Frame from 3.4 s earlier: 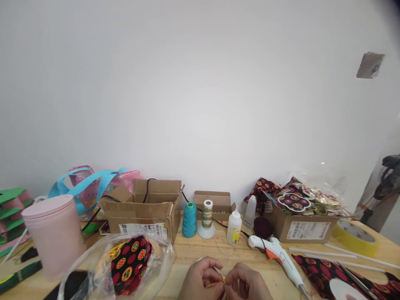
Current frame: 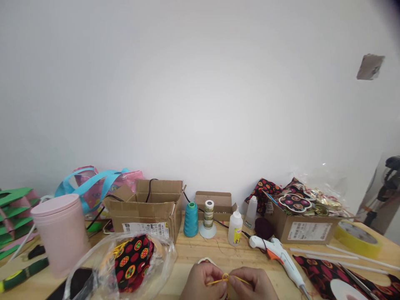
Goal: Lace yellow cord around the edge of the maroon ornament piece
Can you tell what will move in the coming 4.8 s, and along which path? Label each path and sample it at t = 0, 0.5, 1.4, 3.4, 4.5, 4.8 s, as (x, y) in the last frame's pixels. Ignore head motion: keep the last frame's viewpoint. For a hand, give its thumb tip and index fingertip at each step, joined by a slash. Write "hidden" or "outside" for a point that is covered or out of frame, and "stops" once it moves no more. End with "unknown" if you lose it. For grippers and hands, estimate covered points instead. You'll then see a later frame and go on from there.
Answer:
left hand: (233, 281)/(228, 284) (234, 280)/(231, 288) (233, 285)/(231, 291) (227, 287)/(232, 281) (229, 282)/(228, 288) (230, 280)/(231, 286)

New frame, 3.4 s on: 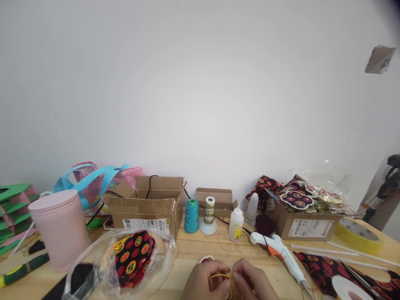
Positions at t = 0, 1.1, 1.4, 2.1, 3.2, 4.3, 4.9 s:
left hand: (228, 283)/(232, 276) (230, 277)/(229, 283) (231, 276)/(231, 281) (236, 280)/(231, 281) (234, 280)/(233, 285) (233, 276)/(233, 281) (235, 277)/(231, 281)

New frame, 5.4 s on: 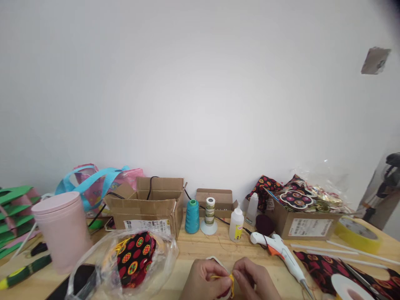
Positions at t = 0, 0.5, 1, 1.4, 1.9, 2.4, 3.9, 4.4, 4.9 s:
left hand: (234, 279)/(231, 281) (235, 276)/(233, 283) (231, 274)/(232, 285) (234, 276)/(234, 277) (234, 278)/(232, 280) (231, 277)/(230, 284) (231, 278)/(229, 276) (227, 270)/(229, 277) (229, 270)/(230, 275)

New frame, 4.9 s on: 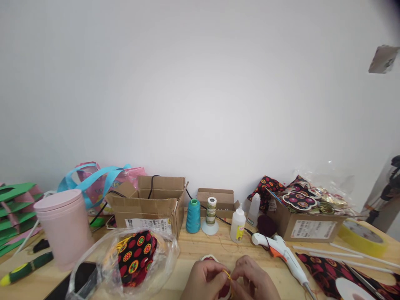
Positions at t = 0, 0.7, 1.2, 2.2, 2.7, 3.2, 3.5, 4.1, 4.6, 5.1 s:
yellow cord: (228, 276) (228, 278) (229, 277) (229, 280) (232, 285) (227, 278) (228, 277) (227, 277) (227, 274) (227, 279)
left hand: (231, 271)/(231, 276) (227, 280)/(229, 264) (227, 278)/(230, 258) (225, 283)/(228, 258) (224, 287)/(232, 274) (222, 279)/(226, 268) (224, 279)/(229, 274) (226, 282)/(228, 280) stops
right hand: (230, 280)/(232, 286) (229, 279)/(232, 287) (231, 279)/(232, 286) (234, 283)/(232, 287) (240, 296)/(242, 298) unknown

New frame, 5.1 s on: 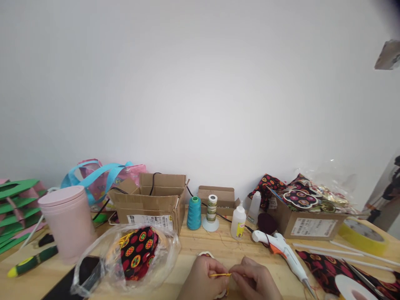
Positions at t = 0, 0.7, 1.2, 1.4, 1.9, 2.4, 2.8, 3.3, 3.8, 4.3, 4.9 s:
left hand: (228, 277)/(225, 274) (226, 270)/(226, 279) (226, 276)/(231, 276) (227, 277)/(230, 278) (231, 272)/(228, 274) (233, 273)/(230, 279) (232, 276)/(230, 275) (231, 282)/(232, 282) (233, 274)/(232, 273) (234, 274)/(232, 280) (235, 270)/(233, 274)
right hand: (232, 272)/(226, 279) (237, 271)/(232, 283) (233, 268)/(229, 274) (233, 269)/(230, 279) (235, 265)/(234, 278) (237, 265)/(235, 277) (236, 265)/(232, 274) (234, 274)/(233, 284) (235, 263)/(233, 271) (233, 266)/(230, 275) (235, 261)/(232, 269)

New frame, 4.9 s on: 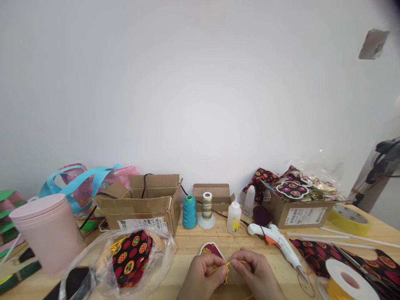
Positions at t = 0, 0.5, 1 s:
left hand: (231, 267)/(230, 270) (229, 271)/(226, 278) (230, 273)/(230, 275)
right hand: (231, 258)/(228, 266) (228, 260)/(227, 270) (229, 269)/(225, 269)

